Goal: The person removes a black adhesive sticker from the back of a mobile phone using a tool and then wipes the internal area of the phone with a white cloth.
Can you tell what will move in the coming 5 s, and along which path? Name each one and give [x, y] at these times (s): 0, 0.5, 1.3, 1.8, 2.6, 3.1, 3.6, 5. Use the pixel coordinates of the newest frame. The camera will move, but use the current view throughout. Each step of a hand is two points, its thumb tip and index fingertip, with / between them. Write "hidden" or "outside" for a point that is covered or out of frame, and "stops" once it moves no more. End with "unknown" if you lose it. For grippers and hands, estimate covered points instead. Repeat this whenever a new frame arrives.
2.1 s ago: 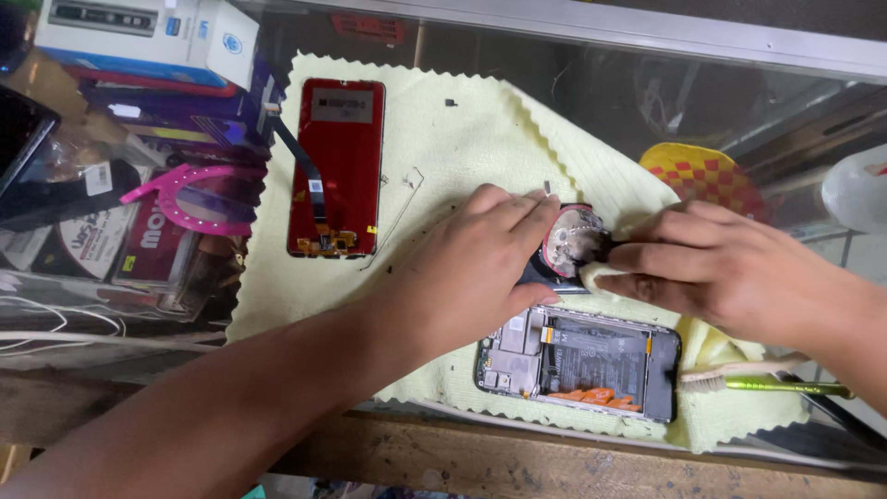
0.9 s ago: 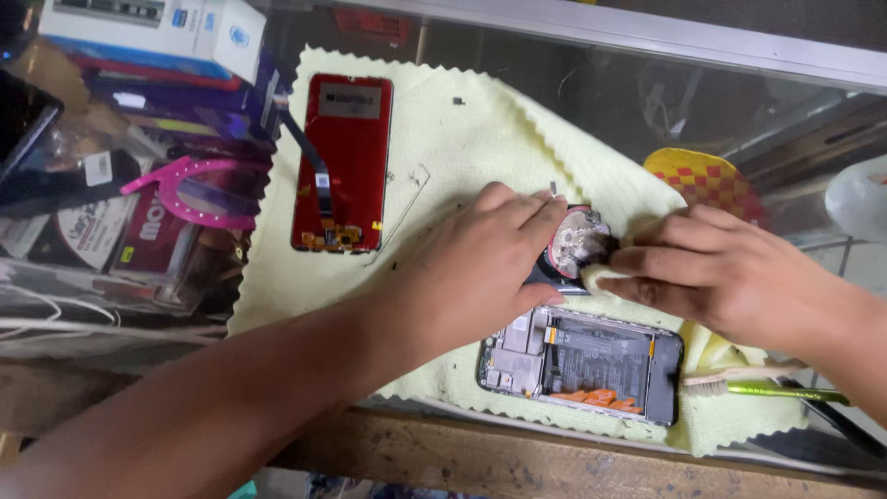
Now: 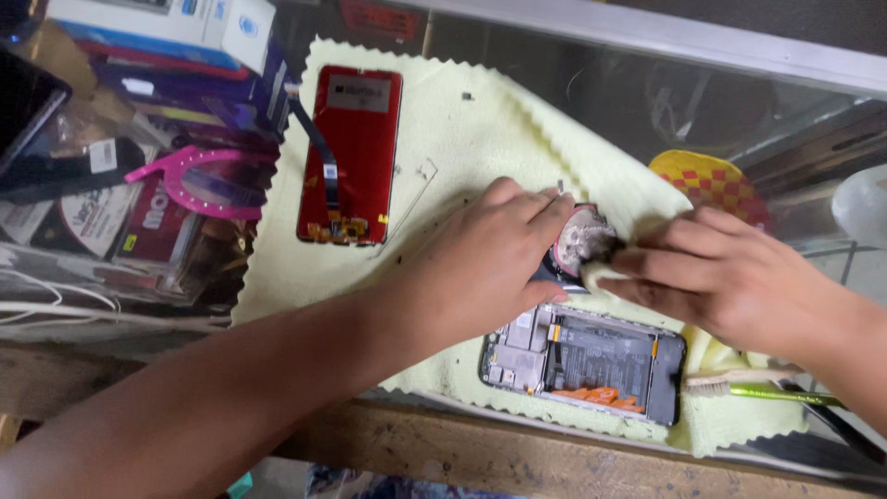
right hand: [643, 302]/[599, 273] [655, 306]/[597, 273] [655, 298]/[601, 268] [639, 296]/[586, 266] [652, 300]/[594, 273] [645, 309]/[595, 280] [633, 294]/[585, 272] [609, 272]/[583, 260]

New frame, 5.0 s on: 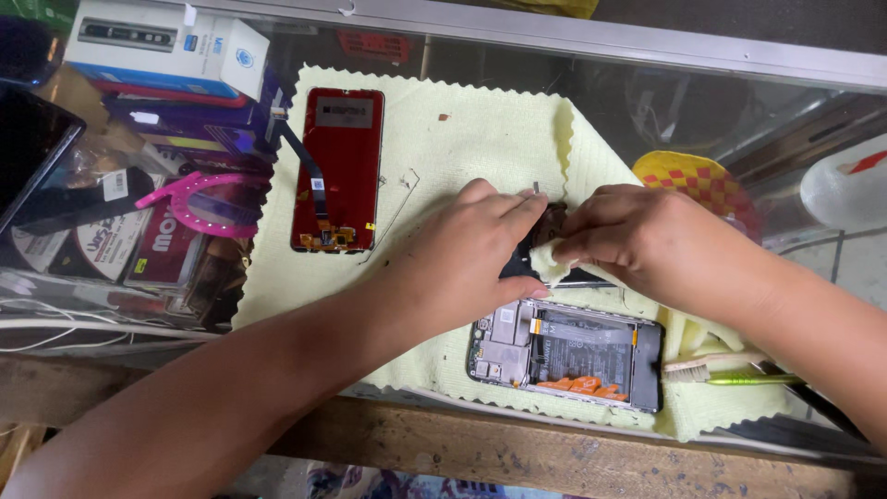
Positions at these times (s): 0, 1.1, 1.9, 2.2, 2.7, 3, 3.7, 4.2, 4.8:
right hand: [589, 267]/[563, 257] [592, 273]/[552, 248] [587, 277]/[550, 258] [578, 272]/[549, 260] [568, 267]/[548, 254] [568, 274]/[545, 254] [585, 277]/[546, 247] [603, 222]/[597, 211] [553, 271]/[541, 249]

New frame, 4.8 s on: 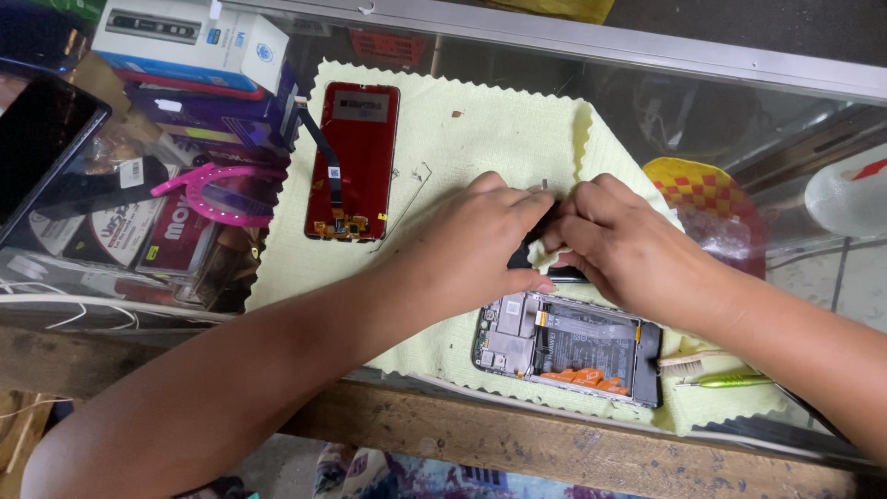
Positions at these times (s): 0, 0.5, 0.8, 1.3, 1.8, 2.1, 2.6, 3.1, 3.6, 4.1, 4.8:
right hand: [563, 269]/[553, 246] [576, 225]/[581, 209] [622, 206]/[605, 192] [620, 295]/[568, 264] [612, 294]/[570, 265] [608, 293]/[560, 267] [613, 299]/[570, 269] [607, 294]/[565, 264] [628, 297]/[581, 262] [605, 255]/[590, 228] [602, 269]/[561, 239]

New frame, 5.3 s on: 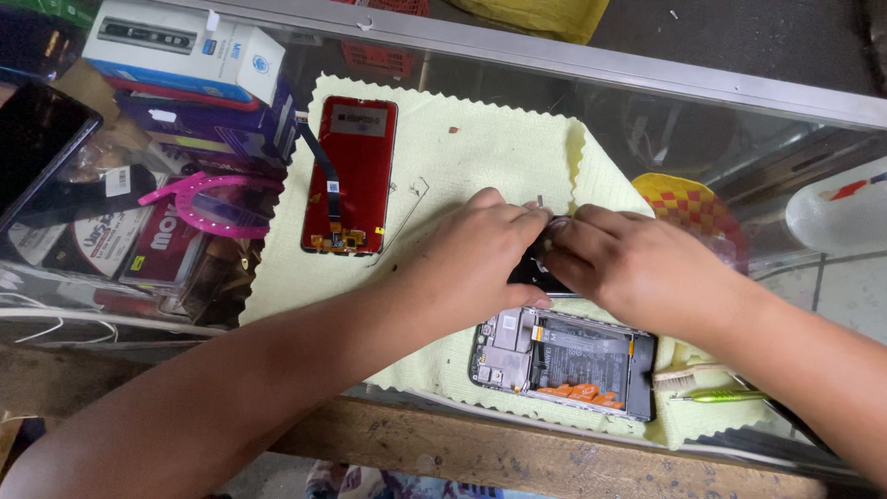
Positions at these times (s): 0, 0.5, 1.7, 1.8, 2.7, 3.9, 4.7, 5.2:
right hand: [591, 286]/[559, 253] [590, 286]/[555, 259] [579, 281]/[550, 254] [575, 286]/[541, 268] [568, 277]/[547, 266] [584, 273]/[551, 255] [583, 277]/[548, 268] [581, 281]/[543, 261]

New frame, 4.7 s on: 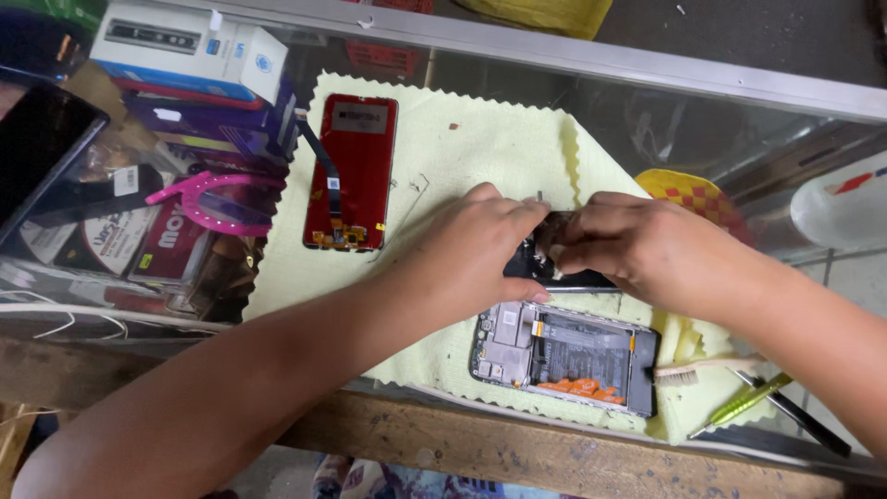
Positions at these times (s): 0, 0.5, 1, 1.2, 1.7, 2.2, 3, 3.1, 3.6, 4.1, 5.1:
left hand: [543, 302]/[544, 207] [542, 303]/[530, 221] [540, 306]/[540, 193] [545, 305]/[541, 190] [545, 306]/[545, 191] [546, 304]/[544, 193] [544, 305]/[542, 194] [540, 306]/[538, 197] [540, 306]/[538, 197] [542, 302]/[557, 234] [529, 307]/[555, 225]
right hand: [586, 271]/[550, 261] [583, 275]/[545, 255] [574, 275]/[540, 253] [601, 237]/[565, 213] [590, 258]/[556, 228] [587, 295]/[542, 262] [626, 295]/[560, 267] [626, 286]/[557, 262] [558, 286]/[524, 259] [636, 249]/[607, 217] [614, 279]/[599, 260]

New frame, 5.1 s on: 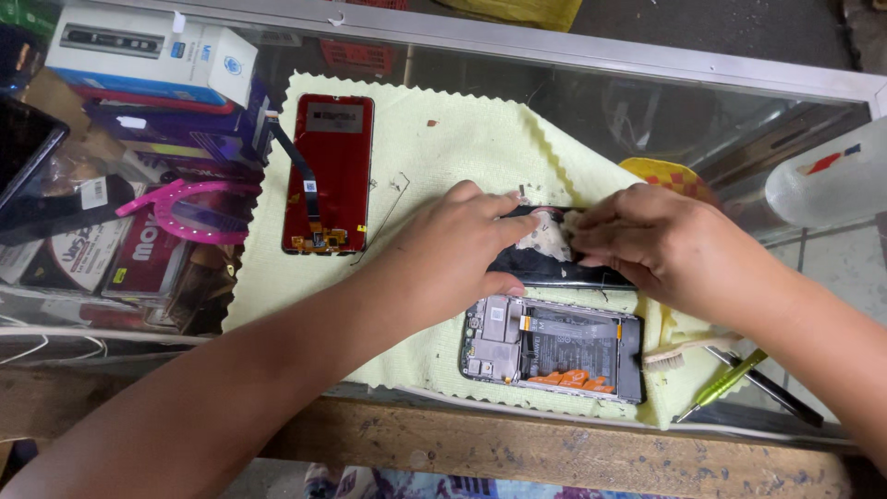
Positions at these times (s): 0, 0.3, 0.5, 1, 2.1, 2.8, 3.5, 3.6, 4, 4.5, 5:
right hand: [598, 266]/[582, 248] [598, 261]/[571, 248] [607, 265]/[567, 242] [608, 267]/[564, 237] [605, 264]/[571, 245] [609, 260]/[577, 234] [598, 257]/[557, 232] [599, 263]/[556, 244] [597, 255]/[552, 233] [593, 258]/[554, 248] [588, 253]/[554, 239]

